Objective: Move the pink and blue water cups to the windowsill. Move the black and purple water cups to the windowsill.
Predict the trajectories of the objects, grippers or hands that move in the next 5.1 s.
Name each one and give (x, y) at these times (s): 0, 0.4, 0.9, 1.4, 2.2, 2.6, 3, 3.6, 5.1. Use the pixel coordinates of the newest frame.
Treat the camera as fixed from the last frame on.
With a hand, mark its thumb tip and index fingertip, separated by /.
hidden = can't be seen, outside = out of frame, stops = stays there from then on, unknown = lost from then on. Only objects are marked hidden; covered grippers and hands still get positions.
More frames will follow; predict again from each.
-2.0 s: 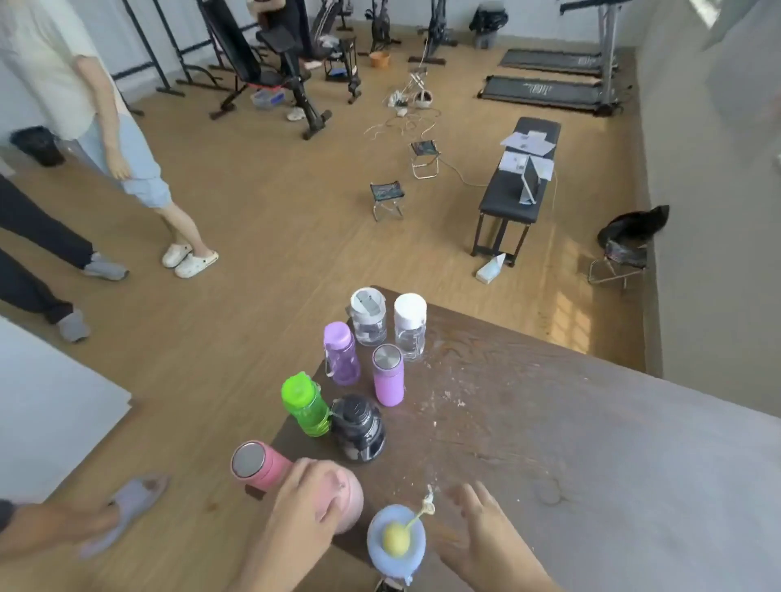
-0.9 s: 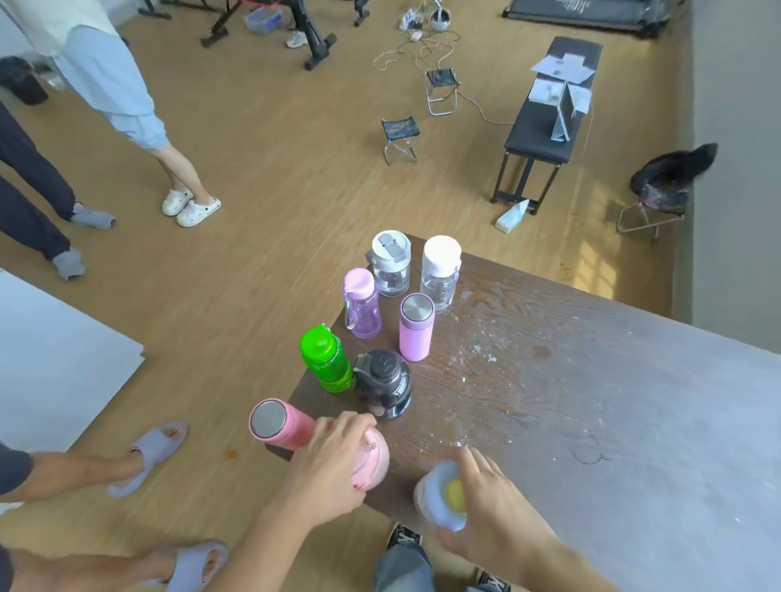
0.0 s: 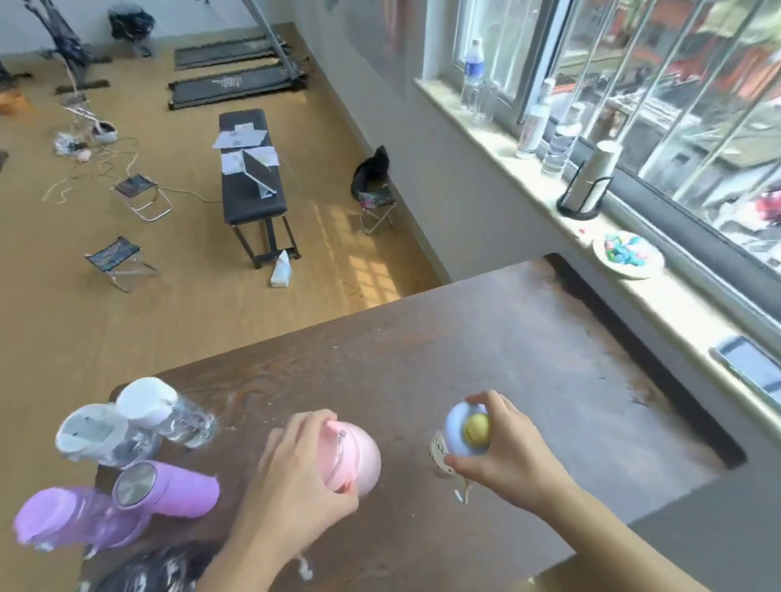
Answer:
wide light pink jug with handle: (348, 458) (497, 292) (561, 249) (560, 258) (559, 257) stops
blue-lidded bottle with yellow knob: (461, 438) (550, 316) (586, 295) (594, 299) (600, 297) hidden hidden hidden (602, 301)
black sports bottle: (153, 571) (153, 571) (153, 571) (153, 571) (153, 571) (153, 571) (153, 571) (158, 574) (513, 370)
purple thermos with steel lid: (167, 489) (167, 489) (167, 489) (167, 489) (167, 489) (167, 489) (167, 489) (161, 491) (576, 390)
left hand: (352, 488)/(342, 418) (504, 302)/(499, 262) (578, 247)/(573, 220) (583, 255)/(578, 228) (570, 259)/(569, 216) (467, 282)/(458, 246) (235, 470)/(215, 431) (167, 587)/(133, 540) (507, 378)/(505, 343)
right hand: (447, 463)/(463, 406) (549, 313)/(568, 283) (590, 282)/(609, 263) (600, 281)/(619, 266) (596, 276)/(623, 262) (569, 280)/(588, 248) (327, 399)/(325, 365) (136, 524)/(125, 465) (575, 398)/(586, 377)

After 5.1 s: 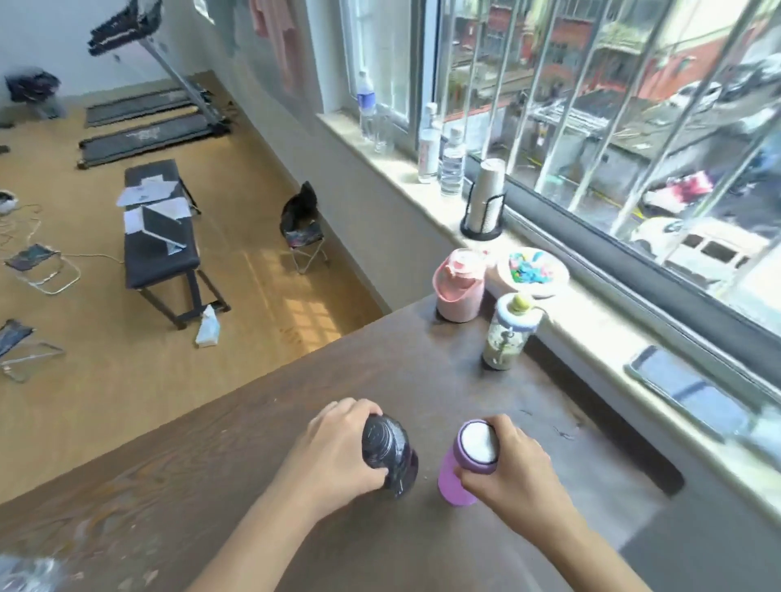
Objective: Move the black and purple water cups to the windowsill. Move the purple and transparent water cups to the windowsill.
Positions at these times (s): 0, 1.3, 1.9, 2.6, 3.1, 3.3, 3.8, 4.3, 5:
black sports bottle: (389, 453) (579, 388) (575, 396) stops
purple thermos with steel lid: (469, 461) (641, 447) (643, 456) (634, 449) stops
translucent purple bottle: outside outside outside outside outside outside outside outside (201, 430)
clear bottle with plain white lid: outside outside outside outside outside outside outside outside (288, 425)
left hand: (383, 465)/(383, 416) (595, 382)/(597, 350) (593, 390)/(597, 353) (413, 378)/(408, 326) outside outside outside outside (221, 434)/(205, 399)
right hand: (465, 475)/(477, 445) (650, 448)/(669, 427) (646, 452)/(675, 431) (471, 405)/(496, 348) (107, 550)/(126, 477) outside/(6, 537) outside outside (282, 432)/(296, 385)

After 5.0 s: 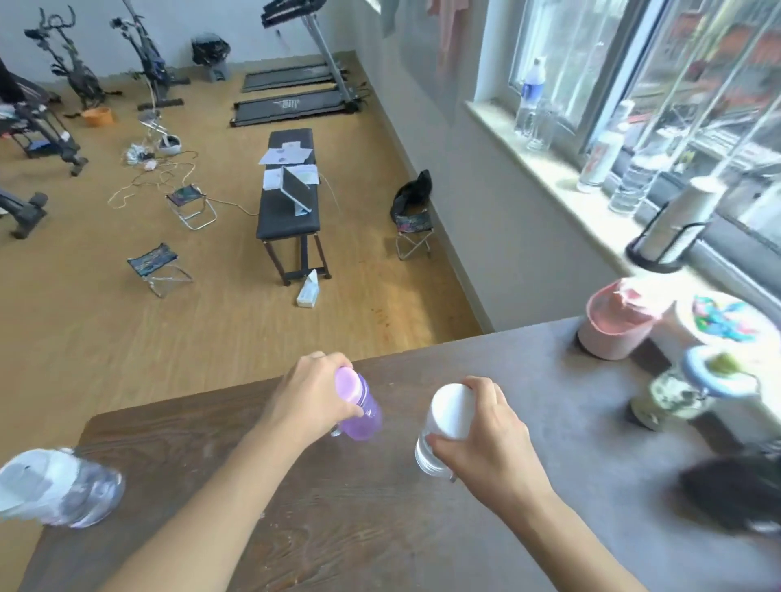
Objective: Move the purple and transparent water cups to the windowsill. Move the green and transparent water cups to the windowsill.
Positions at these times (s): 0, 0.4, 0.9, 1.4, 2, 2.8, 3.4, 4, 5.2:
translucent purple bottle: (355, 404) (534, 349) (569, 326) (570, 325) (567, 325) (560, 325) stops
clear bottle with plain white lid: (444, 428) (609, 419) (632, 390) (624, 390) (617, 392) (616, 399) stops
bright green bottle: outside outside outside outside outside outside outside outside (515, 480)
clear bottle with grey-white flip lid: (61, 488) (61, 488) (61, 488) (61, 488) (61, 488) (61, 488) (61, 488) (48, 494) (640, 554)
left hand: (365, 412)/(353, 371) (544, 353)/(538, 317) (579, 320)/(583, 288) (570, 317)/(582, 291) (572, 320)/(577, 287) (398, 343)/(385, 300) outside outside (547, 520)/(542, 457)
right hand: (436, 434)/(457, 387) (603, 424)/(632, 385) (635, 393)/(656, 362) (624, 393)/(649, 364) (606, 386)/(646, 371) (415, 376)/(433, 331) outside/(22, 441) (16, 522)/(40, 464) (616, 575)/(656, 516)

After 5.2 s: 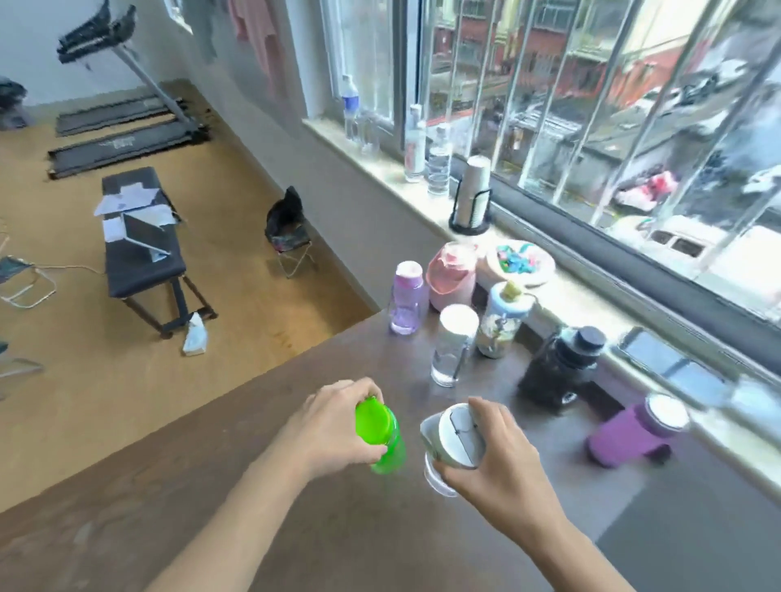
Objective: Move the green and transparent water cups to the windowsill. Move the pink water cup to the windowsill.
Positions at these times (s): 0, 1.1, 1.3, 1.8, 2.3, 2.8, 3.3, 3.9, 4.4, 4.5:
bright green bottle: (379, 435) (512, 403) (512, 404) (510, 405) (503, 411) stops
clear bottle with grey-white flip lid: (451, 447) (589, 463) (588, 457) (588, 453) (618, 459) hidden hidden hidden hidden hidden
left hand: (386, 451)/(379, 405) (538, 401)/(534, 369) (538, 402)/(532, 369) (540, 407)/(529, 362) (470, 423)/(461, 366) outside/(40, 568) outside outside outside outside
right hand: (439, 469)/(456, 415) (560, 484)/(591, 440) (557, 479)/(589, 436) (550, 476)/(589, 436) (496, 444)/(527, 398) outside/(154, 508) outside outside outside outside

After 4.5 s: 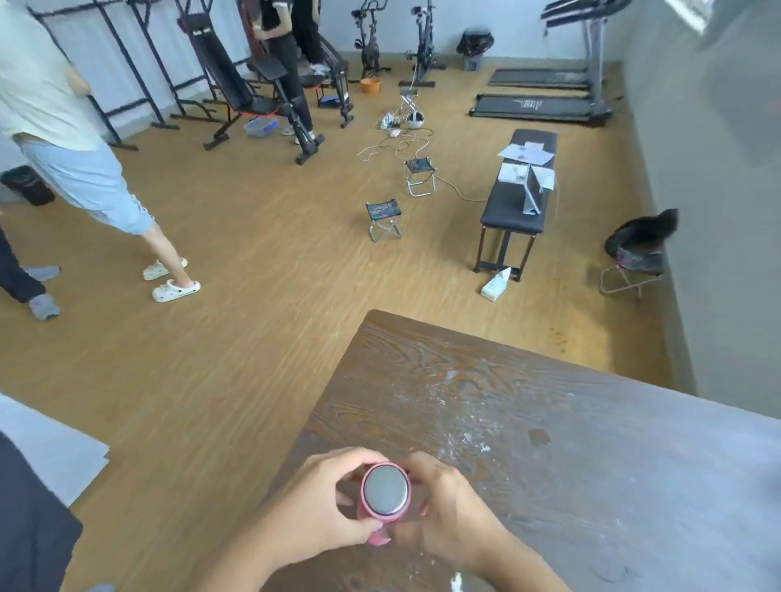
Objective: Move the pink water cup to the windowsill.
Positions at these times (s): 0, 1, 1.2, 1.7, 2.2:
pink thermos with steel lid: (384, 500) outside outside outside outside
left hand: (379, 519)/(390, 460) outside outside outside outside
right hand: (381, 534)/(393, 490) outside outside outside outside

